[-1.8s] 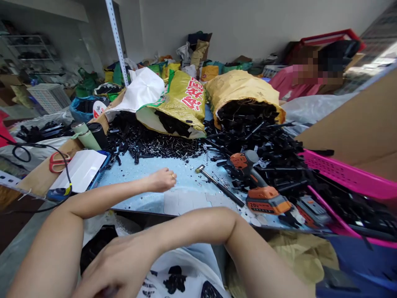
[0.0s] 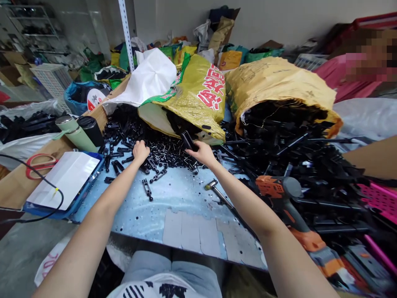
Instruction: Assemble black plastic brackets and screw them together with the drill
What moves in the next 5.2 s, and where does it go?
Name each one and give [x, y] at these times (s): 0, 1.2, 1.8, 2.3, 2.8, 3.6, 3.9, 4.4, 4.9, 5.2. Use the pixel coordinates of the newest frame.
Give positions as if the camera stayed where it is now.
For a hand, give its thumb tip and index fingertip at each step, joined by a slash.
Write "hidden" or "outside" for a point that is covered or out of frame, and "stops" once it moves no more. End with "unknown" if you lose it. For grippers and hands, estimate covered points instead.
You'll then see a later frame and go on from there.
black plastic channel bracket: [188, 141] [190, 225] [193, 218] [189, 228] [181, 221] [171, 217] [168, 218] [166, 218] [181, 214] [181, 214]
black ball-end link: hidden [174, 212] [181, 219] hidden hidden hidden hidden hidden [168, 227] [168, 227]
black forked plastic arm: hidden hidden hidden hidden [241, 166] [199, 246] [199, 242] [201, 239] [209, 232] [212, 232]
left hand: [146, 147]/[143, 144] [176, 217]/[176, 212] [187, 226]/[188, 211] [178, 221]/[182, 207] [180, 226]/[185, 214] [192, 230]/[193, 223] [196, 252]/[190, 224] [190, 239]/[188, 223] [196, 179]/[201, 175] [193, 183]/[192, 181]
right hand: [186, 150]/[192, 147] [191, 216]/[185, 203] [193, 229]/[189, 208] [201, 194]/[198, 183] [229, 172]/[225, 166] [206, 253]/[209, 247] [201, 247]/[207, 243] [200, 242]/[204, 235] [210, 217]/[210, 211] [211, 165]/[209, 161]

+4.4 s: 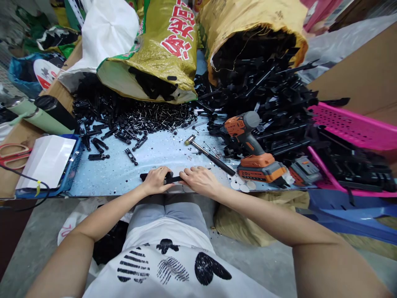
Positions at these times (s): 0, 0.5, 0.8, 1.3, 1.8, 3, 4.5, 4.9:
black plastic channel bracket: [154, 176] [167, 170] [167, 170] [167, 170] [167, 170] [174, 167] [154, 143] [154, 143]
black forked plastic arm: [179, 179] [188, 175] [190, 174] [190, 174] [190, 174] [189, 172] [155, 149] [155, 149]
left hand: [174, 184]/[170, 173] [175, 137]/[180, 133] [171, 140]/[171, 139] [149, 167]/[150, 165] [151, 171]/[155, 167] [174, 176]/[172, 164] [135, 137]/[130, 132] [127, 136]/[123, 139]
right hand: [179, 182]/[184, 178] [189, 164]/[190, 161] [187, 122]/[186, 119] [181, 134]/[180, 130] [180, 166]/[179, 166] [185, 177]/[193, 168] [166, 92]/[165, 91] [163, 98]/[164, 92]

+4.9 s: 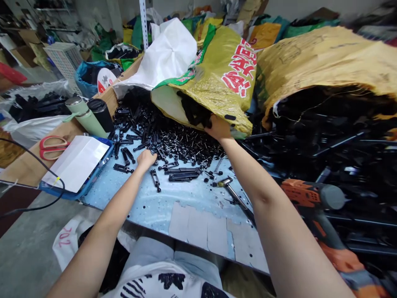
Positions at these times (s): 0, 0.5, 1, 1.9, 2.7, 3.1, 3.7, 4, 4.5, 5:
black plastic channel bracket: [206, 121] [205, 221] [199, 229] [199, 225] [202, 219] [192, 218] [190, 213] stops
black ball-end link: hidden [175, 203] [171, 218] [186, 210] [189, 220] [183, 226] [177, 232] stops
left hand: [156, 154]/[150, 156] [172, 203]/[172, 200] [175, 222]/[173, 217] [188, 212]/[191, 206] [191, 221]/[195, 208] [180, 213]/[180, 198] [182, 214]/[188, 207] stops
right hand: [206, 129]/[209, 122] [196, 208]/[203, 195] [202, 234]/[194, 223] [200, 211]/[194, 200] [198, 227]/[197, 204] [199, 191]/[197, 182] [243, 158]/[244, 159] [233, 158]/[231, 156] [246, 161]/[248, 154] outside

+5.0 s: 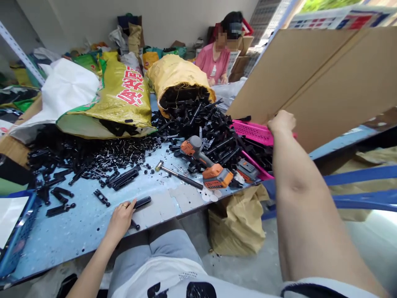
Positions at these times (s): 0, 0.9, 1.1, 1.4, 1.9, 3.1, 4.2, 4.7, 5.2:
black plastic channel bracket: [141, 204] [144, 201] [142, 201] [138, 204] [127, 210] [140, 198] [139, 198] [142, 203] [134, 210]
black ball-end link: [135, 224] [137, 224] [136, 224] [131, 228] hidden [129, 212] [127, 210] [132, 217] hidden
black forked plastic arm: hidden hidden hidden [151, 190] [149, 206] [148, 203] [148, 203] [155, 206] [166, 199]
left hand: [133, 208]/[136, 200] [140, 205]/[142, 196] [138, 206]/[141, 197] [138, 207]/[140, 199] [149, 212]/[144, 199] [135, 179]/[136, 178] [125, 195]/[127, 199] [121, 205]/[121, 201] [134, 216]/[132, 223]
right hand: [264, 109]/[271, 114] [160, 130]/[162, 131] [162, 136]/[167, 136] [160, 191]/[164, 186] [155, 210]/[159, 204] [162, 181]/[161, 180] [151, 197]/[150, 196] [152, 210]/[147, 198] [125, 211]/[122, 205]

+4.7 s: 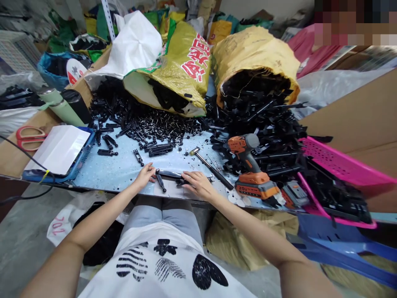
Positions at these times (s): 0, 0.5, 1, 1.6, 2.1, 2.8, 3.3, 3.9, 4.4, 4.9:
black plastic channel bracket: [171, 175] [161, 178] [176, 177] [175, 178] [175, 229] [157, 154] stops
black forked plastic arm: [189, 182] [197, 180] [187, 184] [187, 184] [191, 230] [158, 158] stops
left hand: [156, 168]/[155, 166] [163, 182]/[159, 187] [173, 183]/[175, 174] [176, 178]/[169, 175] [166, 221]/[180, 218] [160, 159]/[160, 143] unknown
right hand: [183, 184]/[180, 172] [160, 175]/[156, 169] [186, 187]/[184, 174] [187, 188]/[197, 182] [197, 218]/[179, 207] [255, 135]/[250, 132] unknown

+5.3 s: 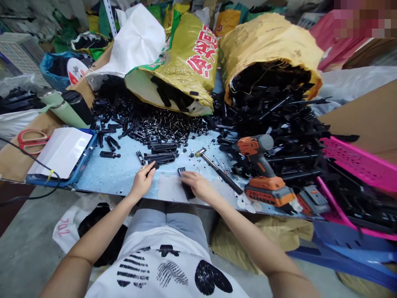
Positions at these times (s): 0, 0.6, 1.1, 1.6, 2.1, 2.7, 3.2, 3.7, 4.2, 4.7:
black plastic channel bracket: [186, 183] [187, 181] [175, 176] [175, 185] [164, 182] [167, 180] [164, 180] [170, 179] stops
black ball-end link: [152, 169] [172, 178] [174, 176] [175, 175] [177, 174] hidden hidden hidden [166, 189] [165, 189]
black forked plastic arm: hidden hidden hidden [221, 127] [190, 180] [197, 195] [195, 190] stops
left hand: [155, 168]/[156, 161] [173, 180]/[176, 171] [167, 177]/[168, 168] [172, 185]/[178, 177] [182, 172]/[180, 167] [179, 184]/[183, 179] [183, 196]/[180, 179] [190, 180]/[189, 170] [168, 158]/[166, 158] [160, 175]/[158, 175]
right hand: [185, 185]/[178, 180] [180, 178]/[174, 167] [172, 175]/[169, 163] [218, 135]/[216, 134] [190, 187]/[189, 178] [190, 199]/[194, 195] [188, 193]/[190, 189] [192, 189]/[195, 184] [192, 161]/[189, 157] [190, 178]/[186, 176]

